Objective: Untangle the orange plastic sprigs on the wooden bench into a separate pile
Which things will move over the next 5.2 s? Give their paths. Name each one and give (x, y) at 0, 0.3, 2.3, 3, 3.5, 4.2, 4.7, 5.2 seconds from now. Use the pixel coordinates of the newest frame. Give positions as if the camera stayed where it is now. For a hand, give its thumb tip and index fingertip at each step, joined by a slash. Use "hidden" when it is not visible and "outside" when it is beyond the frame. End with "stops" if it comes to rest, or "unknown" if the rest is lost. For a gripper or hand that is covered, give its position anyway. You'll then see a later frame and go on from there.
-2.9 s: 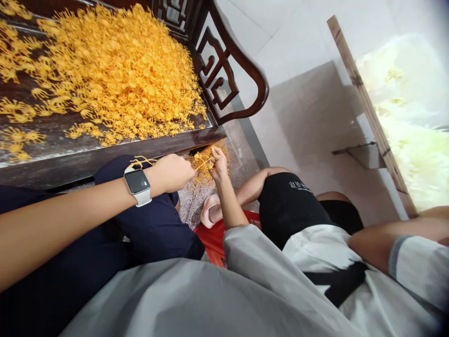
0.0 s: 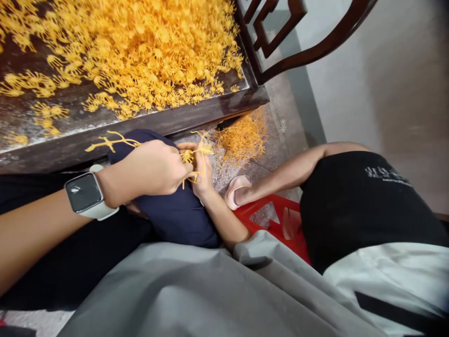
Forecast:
orange plastic sprig: (188, 155) (195, 171) (120, 54) outside outside (71, 26) (47, 97) outside
right hand: (197, 143)/(182, 152) (218, 139)/(205, 164) outside/(178, 19) (53, 33)/(79, 48) (89, 93)/(7, 19) outside (95, 6)/(110, 59) (197, 80)/(199, 95)

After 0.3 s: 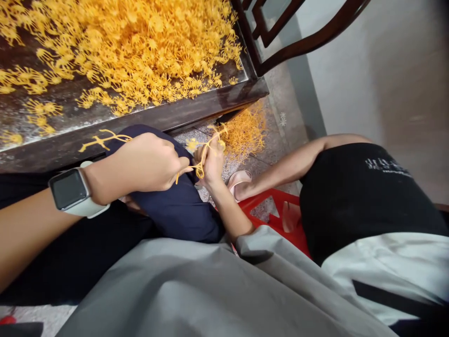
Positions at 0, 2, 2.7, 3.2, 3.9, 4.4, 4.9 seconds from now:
orange plastic sprig: (193, 167) (108, 42) outside outside (50, 9) (32, 91) outside
right hand: (215, 133)/(203, 160) outside/(171, 4) (29, 16)/(62, 35) unknown

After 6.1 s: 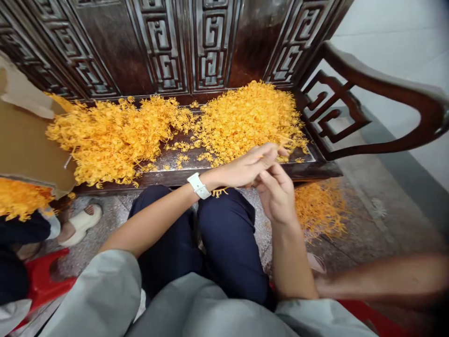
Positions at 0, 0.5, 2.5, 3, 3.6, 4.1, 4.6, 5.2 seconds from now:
orange plastic sprig: (253, 180) (360, 208) hidden hidden hidden hidden hidden hidden
orange plastic sprig with florets: hidden hidden hidden hidden (189, 21) (188, 70) (181, 110) (193, 131)
left hand: (288, 144)/(290, 154) (309, 206)/(320, 186) (158, 115)/(145, 101) (161, 119)/(135, 109) (151, 106)/(132, 102) (190, 91)/(188, 102) (187, 109)/(185, 124) (197, 108)/(190, 128)
right hand: (256, 171)/(253, 168) (382, 203)/(356, 210) unknown

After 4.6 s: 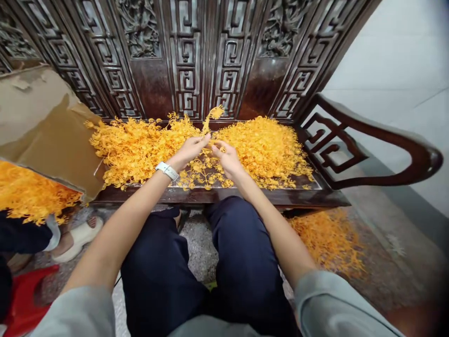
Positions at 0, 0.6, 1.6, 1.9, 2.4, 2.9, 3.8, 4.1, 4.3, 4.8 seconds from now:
orange plastic sprig with florets: (207, 136) (214, 153) (181, 112) (190, 132) (197, 156) (233, 172) (224, 157) (230, 159) (227, 160) (209, 166)
left hand: (212, 135)/(208, 147) (221, 135)/(212, 150) (196, 113)/(194, 131) (194, 121)/(196, 134) (207, 142)/(199, 145) (245, 156)/(236, 160) (230, 136)/(227, 139) (232, 144)/(232, 143) (229, 149)/(230, 148) (212, 137)/(211, 137)
right hand: (210, 145)/(212, 145) (214, 147)/(219, 144) (208, 246)/(219, 247) (234, 186)/(234, 158) (248, 155)/(238, 157) (261, 150)/(247, 167) (259, 124)/(244, 130) (246, 129)/(235, 140) (236, 147)/(237, 154) (285, 145)/(276, 137)

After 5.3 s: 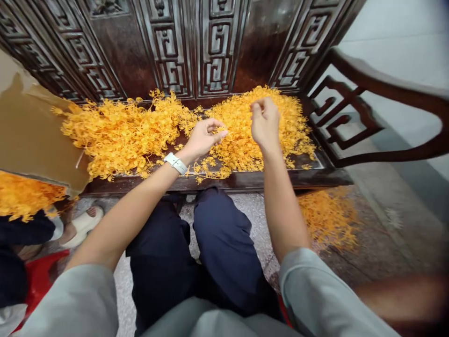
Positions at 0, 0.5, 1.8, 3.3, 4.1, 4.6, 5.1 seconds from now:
orange plastic sprig with florets: (212, 154) (191, 154) (215, 169) (173, 164) (175, 166) (186, 166) (185, 163)
left hand: (226, 132)/(224, 129) (193, 126)/(192, 126) (208, 173)/(206, 175) (191, 140)/(178, 145) (195, 139)/(182, 146) (200, 150)/(186, 155) (207, 149)/(198, 149)
right hand: (249, 100)/(246, 110) (246, 147)/(242, 168) (235, 186)/(241, 180) (234, 148)/(253, 123) (230, 155)/(236, 143) (229, 200)/(230, 199) (224, 202)/(225, 203)

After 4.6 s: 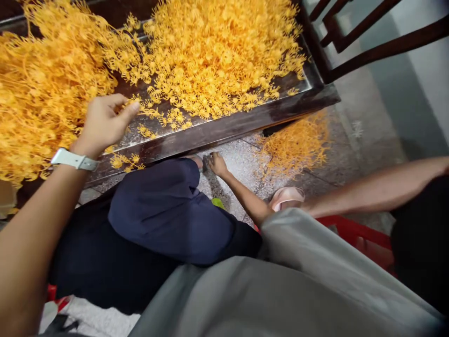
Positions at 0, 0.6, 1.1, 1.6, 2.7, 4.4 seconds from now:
orange plastic sprig with florets: (133, 136) (128, 131) (125, 133) hidden (41, 64) (244, 115)
left hand: (141, 103)/(127, 119) (149, 98)/(140, 104) (144, 108)/(147, 108) unknown
right hand: (209, 158)/(210, 156) (204, 162)/(206, 162) (200, 84)/(192, 93) (152, 173)/(163, 183) unknown

